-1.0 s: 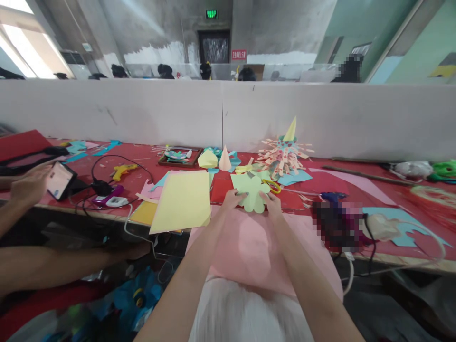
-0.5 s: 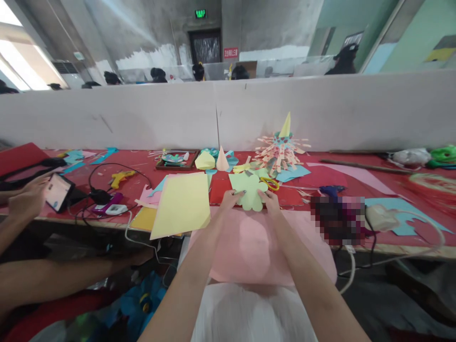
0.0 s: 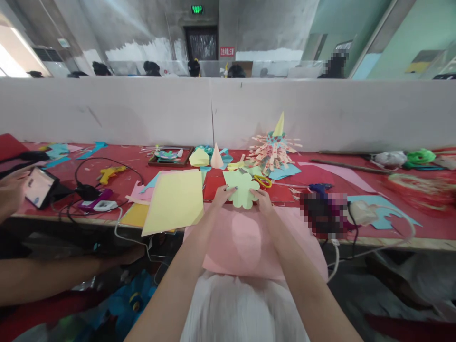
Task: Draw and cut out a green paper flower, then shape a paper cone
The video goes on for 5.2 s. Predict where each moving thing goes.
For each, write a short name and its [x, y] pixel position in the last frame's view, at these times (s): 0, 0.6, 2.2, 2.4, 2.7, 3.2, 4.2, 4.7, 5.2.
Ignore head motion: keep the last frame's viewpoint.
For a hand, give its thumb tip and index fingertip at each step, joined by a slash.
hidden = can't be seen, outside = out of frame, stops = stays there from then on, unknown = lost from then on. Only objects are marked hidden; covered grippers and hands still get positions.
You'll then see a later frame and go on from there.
green paper flower: [242, 190] [241, 188] [246, 186] [246, 186] [245, 185] [242, 181] stops
left hand: [232, 183]/[232, 182] [233, 186]/[231, 188] [239, 190]/[236, 191] [238, 186]/[235, 189] [234, 185]/[233, 187] stops

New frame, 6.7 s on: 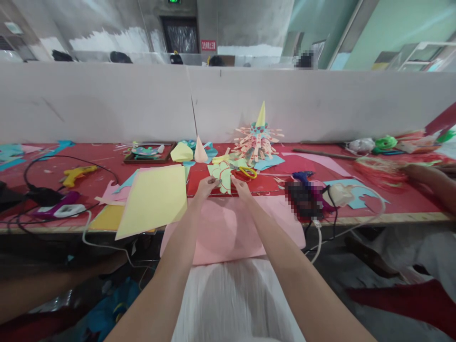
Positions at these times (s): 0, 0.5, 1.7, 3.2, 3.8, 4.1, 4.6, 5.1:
green paper flower: [224, 178] [226, 175] [235, 175] [225, 180] stops
left hand: [222, 180]/[217, 182] [224, 180]/[219, 176] [232, 185]/[229, 190] [219, 175]/[227, 189] [228, 185]/[227, 190] [229, 187]/[228, 192] [218, 175]/[225, 188] [213, 173]/[225, 187]

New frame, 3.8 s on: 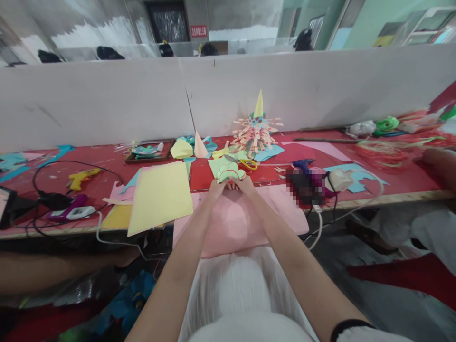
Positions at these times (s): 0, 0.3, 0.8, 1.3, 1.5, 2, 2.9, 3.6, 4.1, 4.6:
green paper flower: [229, 174] [229, 175] [229, 173] [229, 172] [230, 173] [231, 174] [231, 175] [229, 173] [218, 170] [219, 170]
left hand: [230, 178]/[229, 183] [230, 180]/[230, 185] [219, 169]/[227, 181] [214, 167]/[227, 180] [227, 172]/[228, 182] [227, 174]/[227, 179] [221, 170]/[224, 176] [226, 175]/[229, 183] [217, 173]/[218, 176] [218, 173]/[219, 175]
right hand: [229, 176]/[234, 184] [231, 173]/[235, 184] [232, 172]/[236, 185] [234, 171]/[237, 182] [233, 172]/[236, 183] [237, 170]/[239, 175] [236, 171]/[239, 176] [243, 167]/[241, 174] [245, 175]/[244, 171] [239, 172]/[240, 172]

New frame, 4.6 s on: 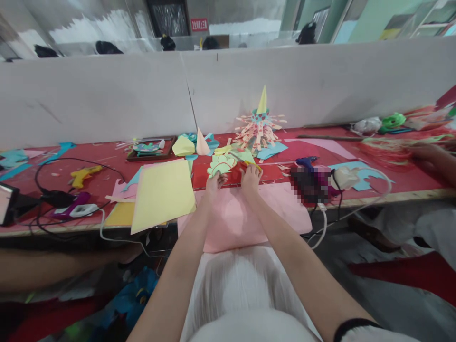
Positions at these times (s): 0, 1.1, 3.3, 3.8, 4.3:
red and yellow scissors: [246, 164] [238, 166] [251, 176] [246, 173] [247, 174]
right hand: [241, 170]/[243, 169] [239, 176]/[238, 174] [239, 171]/[242, 179] stops

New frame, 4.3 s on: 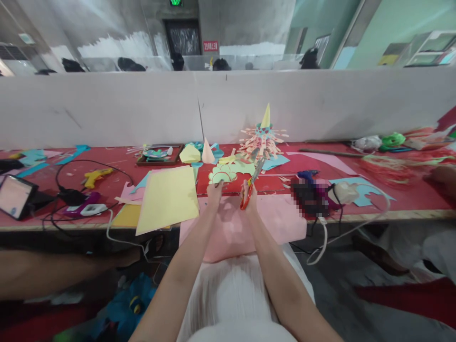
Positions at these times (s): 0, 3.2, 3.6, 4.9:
green paper flower: [222, 176] [227, 162] stops
red and yellow scissors: [251, 183] hidden [243, 191] [243, 192]
left hand: [224, 181]/[225, 184] [235, 167]/[235, 169] [236, 171]/[237, 175] [235, 169]/[238, 172]

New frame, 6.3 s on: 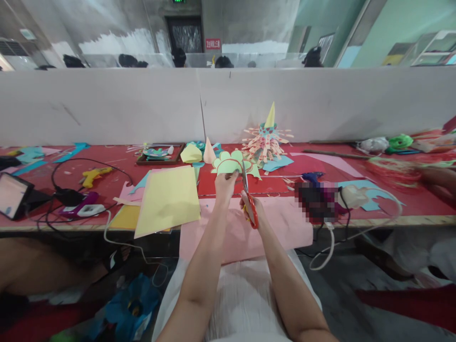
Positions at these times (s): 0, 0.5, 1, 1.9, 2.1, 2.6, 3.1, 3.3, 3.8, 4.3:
left hand: [238, 171]/[240, 171] [234, 169]/[234, 172] [231, 169]/[233, 172] [227, 169]/[230, 171] [228, 168]/[231, 172] [236, 175]/[236, 180] [237, 175]/[237, 180] [238, 175]/[237, 180] [234, 174]/[234, 179] [231, 174]/[230, 181]

